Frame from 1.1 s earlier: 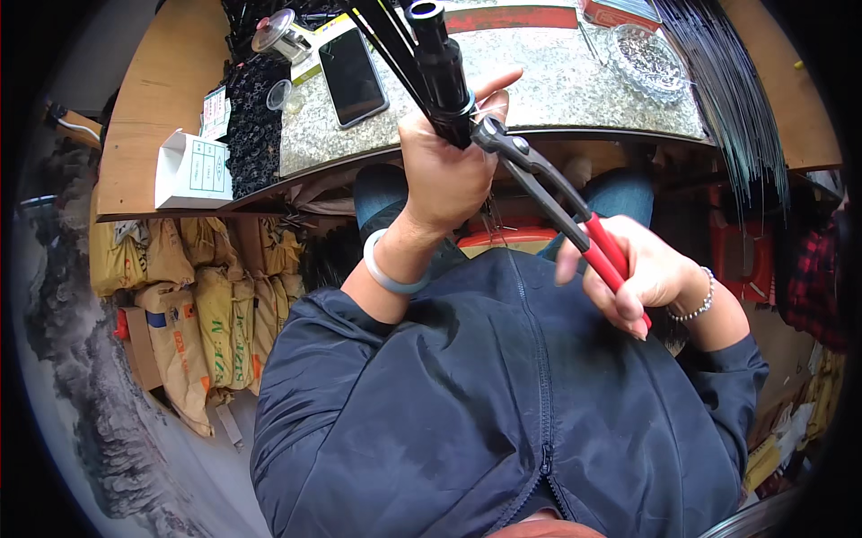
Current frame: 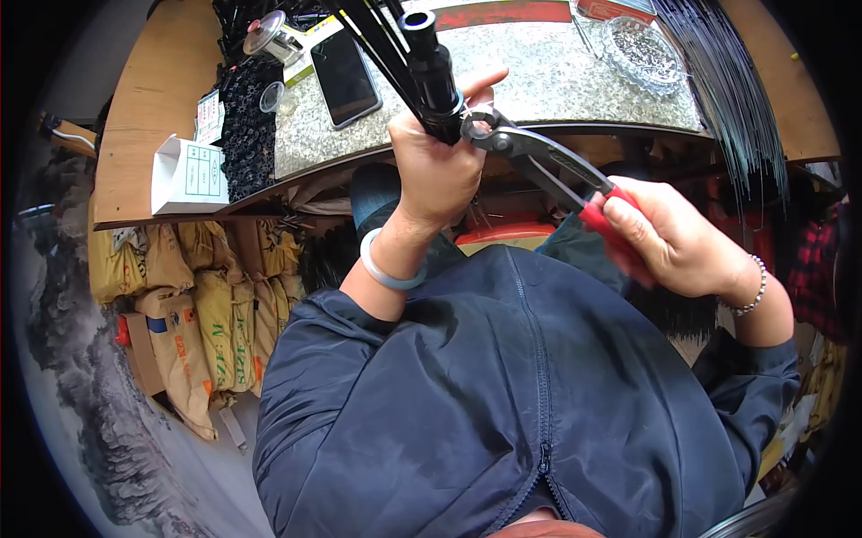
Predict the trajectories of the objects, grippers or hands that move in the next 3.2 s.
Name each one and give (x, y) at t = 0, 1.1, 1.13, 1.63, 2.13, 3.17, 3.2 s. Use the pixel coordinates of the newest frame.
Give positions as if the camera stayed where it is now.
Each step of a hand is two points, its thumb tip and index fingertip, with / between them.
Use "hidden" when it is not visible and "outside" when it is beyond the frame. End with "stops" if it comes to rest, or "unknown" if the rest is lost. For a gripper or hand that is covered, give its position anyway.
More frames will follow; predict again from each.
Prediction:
black umbrella frame with ribs: (436, 91) (426, 79) (431, 79) (436, 89) (442, 83) (426, 75) (428, 77)
red-handled pincers: (555, 175) (573, 178) (562, 187) (551, 187) (641, 101) (574, 127) (570, 139)
left hand: (489, 99)/(500, 74) (486, 79)/(498, 83) (486, 78)/(501, 74) (489, 97)/(504, 86) (505, 83)/(504, 73) (478, 80)/(491, 65) (481, 82)/(496, 70)
right hand: (604, 207)/(602, 230) (615, 244)/(585, 251) (609, 254)/(575, 256) (602, 246)/(594, 274) (560, 200)/(569, 156) (627, 188)/(646, 173) (625, 211)/(641, 199)

